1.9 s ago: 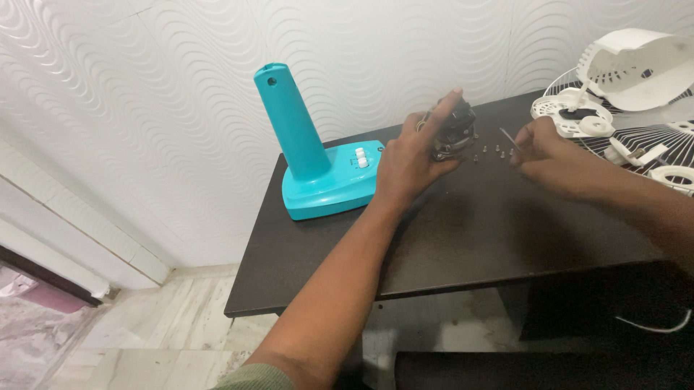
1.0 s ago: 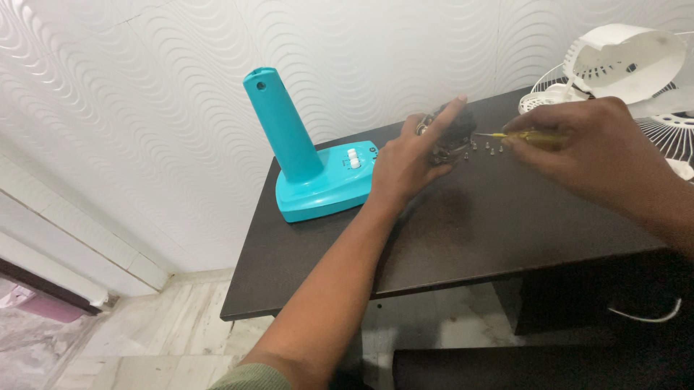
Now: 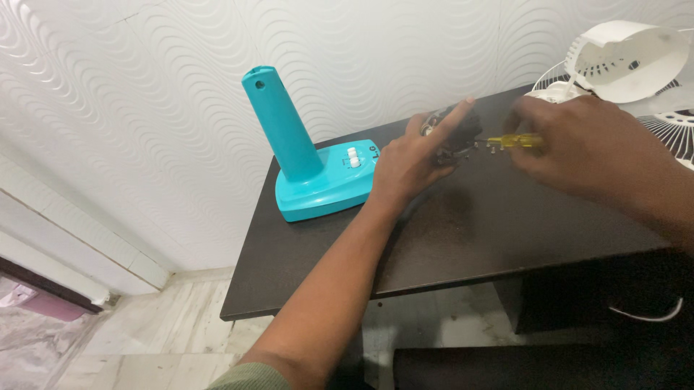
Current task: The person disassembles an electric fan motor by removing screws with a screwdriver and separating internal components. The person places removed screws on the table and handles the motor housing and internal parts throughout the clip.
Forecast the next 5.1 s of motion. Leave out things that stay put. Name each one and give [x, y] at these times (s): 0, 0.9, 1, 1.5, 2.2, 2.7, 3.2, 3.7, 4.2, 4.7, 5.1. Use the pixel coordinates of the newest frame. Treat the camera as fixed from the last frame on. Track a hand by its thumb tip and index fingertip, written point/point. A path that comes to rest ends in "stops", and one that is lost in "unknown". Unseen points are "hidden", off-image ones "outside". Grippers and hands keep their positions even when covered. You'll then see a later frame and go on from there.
yellow-handled screwdriver: [513, 141] [516, 135] [516, 135] [515, 137] [518, 132] [518, 133] [514, 132] [518, 130] [521, 128] [508, 134] [508, 136]
right hand: [516, 155]/[524, 132] [515, 150]/[533, 137] [514, 150]/[534, 140] [513, 151]/[537, 127] [509, 144]/[542, 132] [513, 145]/[543, 128] [520, 150]/[536, 119] [507, 145]/[534, 131] [503, 144]/[535, 126] [504, 150]/[521, 124] [507, 154]/[520, 129]

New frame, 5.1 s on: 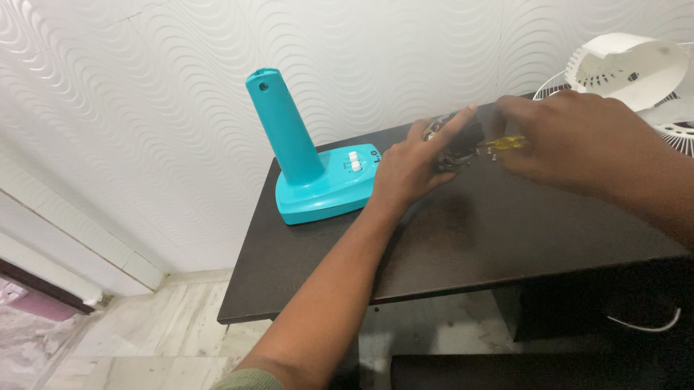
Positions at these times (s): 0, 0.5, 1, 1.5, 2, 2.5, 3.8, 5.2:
black and metal fan motor: [454, 141] [455, 141] [456, 142] [455, 142] [456, 142] [458, 144] [473, 152] [446, 134]
yellow-handled screwdriver: [509, 143] [509, 145] [512, 143] [516, 140] [517, 140] [511, 146] [525, 169] [528, 140]
left hand: [457, 175]/[470, 106] [456, 177]/[470, 105] [457, 176]/[472, 108] [454, 178]/[473, 108] [455, 179]/[472, 108] [455, 180]/[476, 110] [465, 173]/[504, 131] [454, 171]/[446, 92]
right hand: [508, 161]/[521, 136] [507, 158]/[520, 143] [504, 155]/[525, 147] [502, 156]/[532, 149] [506, 153]/[533, 140] [509, 159]/[526, 142] [523, 185]/[529, 173] [533, 141]/[523, 144]

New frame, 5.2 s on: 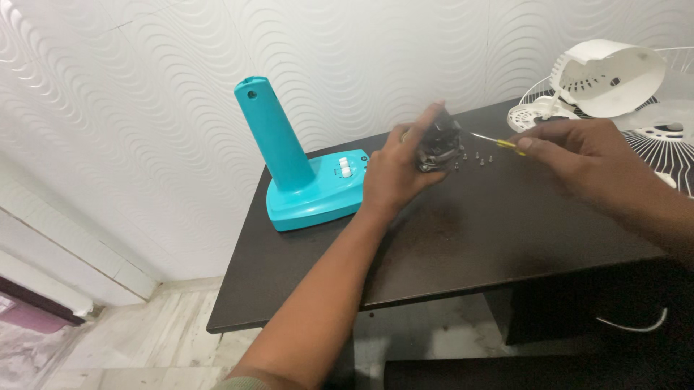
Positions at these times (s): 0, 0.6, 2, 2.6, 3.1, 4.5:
black and metal fan motor: [436, 142] [422, 135] [438, 149] [446, 153] [418, 137] [416, 140]
yellow-handled screwdriver: [515, 147] [472, 122] [489, 145] [502, 150] [513, 186] [517, 201]
small silver screw: [457, 167] [457, 167] [457, 167] [457, 167] [457, 167] [452, 148]
left hand: [445, 178]/[435, 101] [439, 166]/[411, 94] [437, 185]/[453, 114] [441, 180]/[466, 122] [432, 169]/[411, 95] [428, 172]/[404, 99]
right hand: [520, 148]/[511, 151] [485, 130]/[477, 119] [487, 159]/[499, 154] [481, 163]/[494, 161] [507, 190]/[519, 182] [464, 161]/[456, 149]

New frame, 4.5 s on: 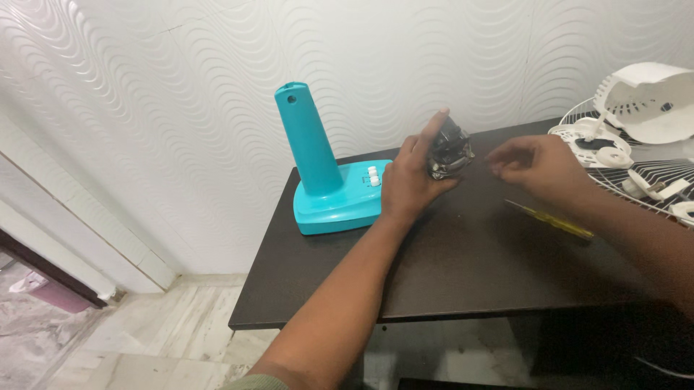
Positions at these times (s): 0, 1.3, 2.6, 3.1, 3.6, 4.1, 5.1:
black and metal fan motor: [448, 151] [472, 164] [477, 161] [465, 147] [462, 148] [469, 150] [467, 153]
yellow-handled screwdriver: [551, 220] hidden hidden hidden hidden hidden [538, 210]
small silver screw: [486, 161] [492, 183] [488, 177] [485, 175] [471, 165] [470, 168] hidden
left hand: [458, 184]/[440, 109] [466, 191]/[462, 130] [476, 189]/[465, 115] [483, 172]/[451, 118] [473, 175]/[451, 120] [472, 181]/[457, 123] [462, 188]/[456, 127]
right hand: [496, 174]/[488, 162] [494, 189]/[494, 179] [492, 187]/[489, 175] [491, 187]/[489, 175] [477, 169]/[478, 158] [477, 174]/[477, 164] [521, 208]/[543, 198]

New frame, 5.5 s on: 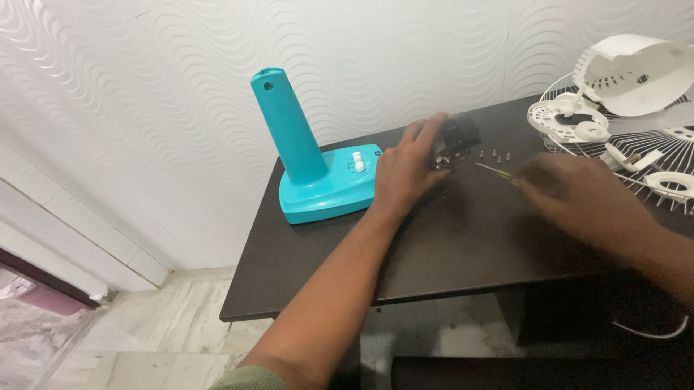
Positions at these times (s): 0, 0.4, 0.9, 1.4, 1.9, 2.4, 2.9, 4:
yellow-handled screwdriver: [517, 180] [507, 163] [503, 160] [503, 162] [506, 165] [504, 162] [508, 158] [502, 157]
right hand: [520, 192]/[527, 183] [503, 177]/[504, 163] [495, 174]/[494, 159] [499, 176]/[514, 163] [496, 176]/[521, 166] [496, 174]/[524, 166] [499, 171]/[521, 155] [501, 172]/[510, 148]

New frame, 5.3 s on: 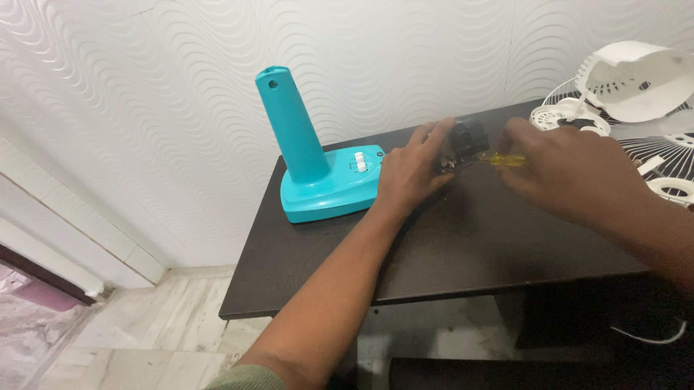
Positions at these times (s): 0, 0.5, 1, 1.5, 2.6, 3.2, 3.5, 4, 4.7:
black and metal fan motor: [461, 145] [460, 145] [461, 145] [463, 147] [474, 158] [476, 155] [448, 137] [438, 135] [426, 133]
yellow-handled screwdriver: [506, 160] [508, 160] [510, 158] [507, 163] [513, 176] [525, 185] [530, 192] [514, 188] [502, 196]
left hand: [449, 178]/[449, 118] [450, 177]/[448, 118] [450, 178]/[450, 120] [450, 180]/[453, 121] [458, 179]/[459, 128] [462, 180]/[463, 125] [452, 167]/[432, 110] [455, 157]/[424, 113] [461, 149]/[410, 111]
right hand: [501, 172]/[516, 149] [496, 169]/[525, 157] [496, 170]/[524, 152] [502, 173]/[518, 160] [498, 181]/[498, 174] [509, 189]/[509, 181] [524, 204]/[535, 187] [495, 184]/[507, 168] [494, 177]/[497, 170]

